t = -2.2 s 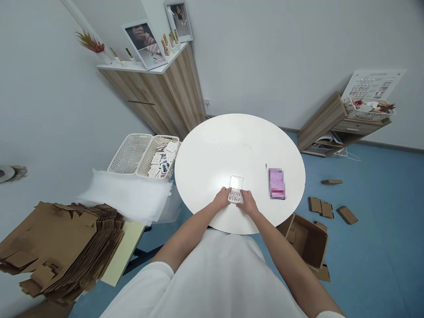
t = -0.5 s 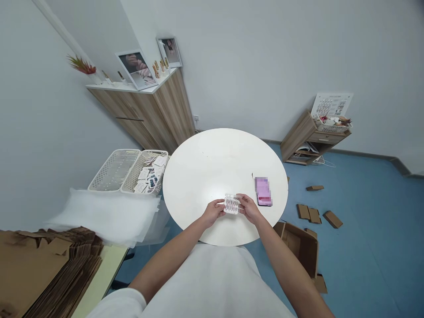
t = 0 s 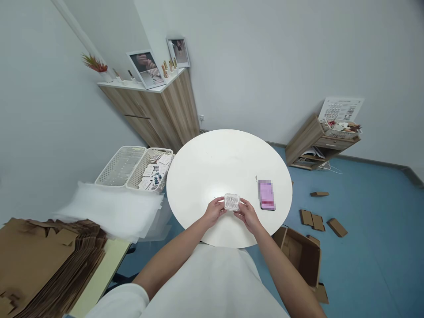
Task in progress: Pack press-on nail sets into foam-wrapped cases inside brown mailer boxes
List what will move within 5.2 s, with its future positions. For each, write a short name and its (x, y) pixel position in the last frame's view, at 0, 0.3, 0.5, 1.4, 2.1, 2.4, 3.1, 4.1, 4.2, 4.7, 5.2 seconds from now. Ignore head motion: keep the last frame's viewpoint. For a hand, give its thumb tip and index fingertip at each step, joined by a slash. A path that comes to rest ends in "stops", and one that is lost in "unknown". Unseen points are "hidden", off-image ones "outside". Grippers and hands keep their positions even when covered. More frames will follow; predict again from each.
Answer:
clear plastic case of press-on nails: (231, 202) (231, 203) (230, 201) (230, 200) (221, 197) (200, 191) (176, 177) stops
left hand: (226, 203)/(226, 199) (226, 203)/(225, 199) (224, 201)/(224, 198) (226, 204)/(224, 202) (215, 203)/(213, 196) (196, 198)/(194, 190) (175, 185)/(174, 180) (171, 185)/(168, 176) (168, 186)/(166, 177) (165, 205)/(163, 198) (152, 229)/(151, 222)
right hand: (240, 204)/(240, 199) (238, 206)/(239, 202) (237, 205)/(238, 200) (236, 204)/(238, 199) (225, 203)/(228, 196) (204, 196)/(207, 188) (179, 180)/(179, 177) (179, 186)/(189, 178) (181, 188)/(189, 179) (182, 194)/(185, 186) (168, 208)/(168, 205)

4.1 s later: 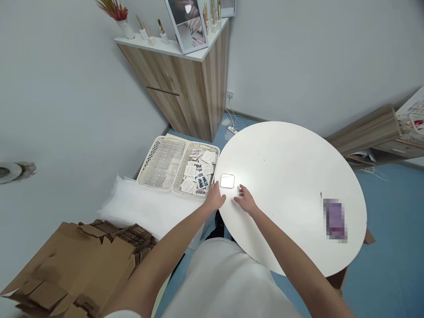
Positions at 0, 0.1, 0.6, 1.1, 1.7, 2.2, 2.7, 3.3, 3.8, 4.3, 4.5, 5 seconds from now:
white foam wrapping sheet: hidden hidden hidden hidden hidden (204, 206) (204, 208) (205, 208) (202, 207) (223, 199) (237, 205) (259, 213)
left hand: (225, 196)/(218, 182) (224, 198)/(216, 184) (226, 225)/(220, 212) (216, 253)/(209, 240) (178, 244)/(174, 232) (182, 231)/(175, 219) (170, 218)/(170, 215) (175, 220)/(174, 216) (170, 217)/(164, 213) (219, 219)/(219, 215) (238, 219)/(238, 217) (264, 223)/(263, 224)
right hand: (235, 198)/(240, 185) (237, 201)/(242, 187) (246, 215)/(244, 201) (232, 231)/(228, 223) (198, 226)/(196, 218) (181, 219)/(177, 209) (175, 220)/(173, 217) (180, 214)/(182, 216) (174, 222)/(176, 222) (217, 226)/(221, 211) (250, 227)/(252, 215) (312, 240)/(308, 237)

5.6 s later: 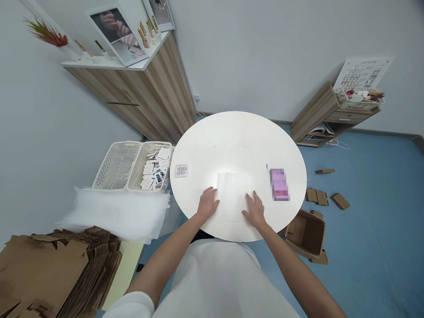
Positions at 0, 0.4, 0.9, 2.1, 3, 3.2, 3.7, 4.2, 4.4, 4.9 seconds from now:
clear plastic case of press-on nails: (181, 170) (181, 170) (181, 170) (206, 175) (235, 205) (235, 207) (234, 207) (234, 207) (233, 210) hidden
left hand: (218, 201)/(218, 191) (219, 208)/(224, 195) (210, 200)/(211, 186) (199, 187)/(199, 176) (228, 219)/(232, 208) (227, 219)/(230, 208) (228, 221)/(233, 206) (230, 216)/(233, 205) (229, 217)/(233, 208) (229, 209)/(231, 207)
right hand: (245, 210)/(247, 196) (240, 208)/(242, 197) (231, 199)/(233, 189) (213, 192)/(213, 175) (246, 225)/(241, 208) (243, 223)/(241, 208) (240, 216)/(236, 208) (241, 215)/(239, 211) (239, 221)/(238, 213) (244, 210)/(241, 206)

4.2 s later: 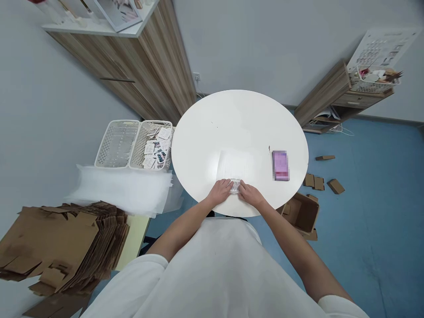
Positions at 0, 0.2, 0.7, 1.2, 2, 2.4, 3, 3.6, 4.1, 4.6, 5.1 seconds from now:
left hand: (231, 194)/(235, 184) (230, 195)/(234, 187) (231, 187)/(232, 185) (224, 178)/(224, 179) (234, 195)/(238, 183) (233, 196)/(238, 183) (235, 195)/(239, 183) (225, 193)/(225, 179) (224, 183)/(211, 182) (224, 184)/(222, 186) (234, 188)/(235, 186)
right hand: (241, 193)/(239, 190) (240, 199)/(239, 191) (245, 188)/(242, 185) (242, 177)/(240, 177) (251, 190)/(258, 185) (248, 182)/(258, 178) (239, 180)/(238, 181) (238, 188)/(237, 177) (237, 189)/(236, 179) (236, 190)/(235, 179) (238, 184)/(237, 179)

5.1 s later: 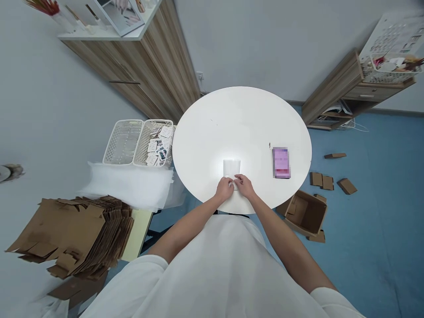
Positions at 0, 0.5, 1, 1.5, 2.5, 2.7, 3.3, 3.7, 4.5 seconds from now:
white foam wrapping sheet: (232, 174) (232, 173) (231, 174) (231, 175) (227, 175) (217, 170) (181, 148) stops
left hand: (232, 185)/(233, 183) (231, 193)/(234, 184) (230, 191)/(235, 181) (231, 179)/(229, 179) (222, 181)/(221, 177) (211, 177)/(210, 173) (178, 158)/(176, 151) (180, 158)/(175, 150) (157, 202)/(155, 196)
right hand: (236, 181)/(235, 177) (236, 181)/(232, 179) (234, 191)/(231, 179) (233, 182)/(234, 183) (234, 178)/(235, 172) (223, 174)/(224, 168) (187, 152)/(189, 150) (186, 151)/(189, 148) (170, 183)/(170, 175)

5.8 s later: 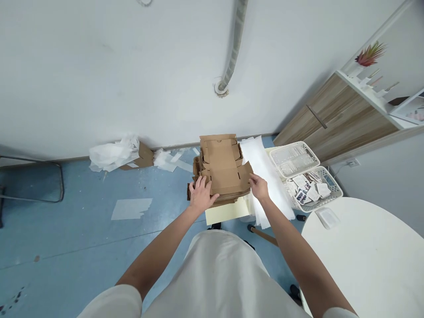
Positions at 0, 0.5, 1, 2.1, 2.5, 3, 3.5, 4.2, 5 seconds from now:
brown cardboard mailer box blank: (222, 167) (227, 167) (260, 181) (367, 314) (366, 313) (359, 306) (360, 311) (354, 304) (348, 297)
left hand: (218, 194)/(213, 183) (220, 197)/(225, 198) (244, 204)/(233, 185) (332, 283)/(331, 279) (343, 299)/(346, 278) (332, 307)/(347, 308) (330, 303)/(359, 301) (333, 292)/(326, 259) (317, 269)/(326, 264)
right hand: (250, 180)/(248, 174) (257, 181)/(263, 171) (292, 200)/(290, 190) outside outside outside/(381, 316) outside outside/(364, 315) outside/(362, 314)

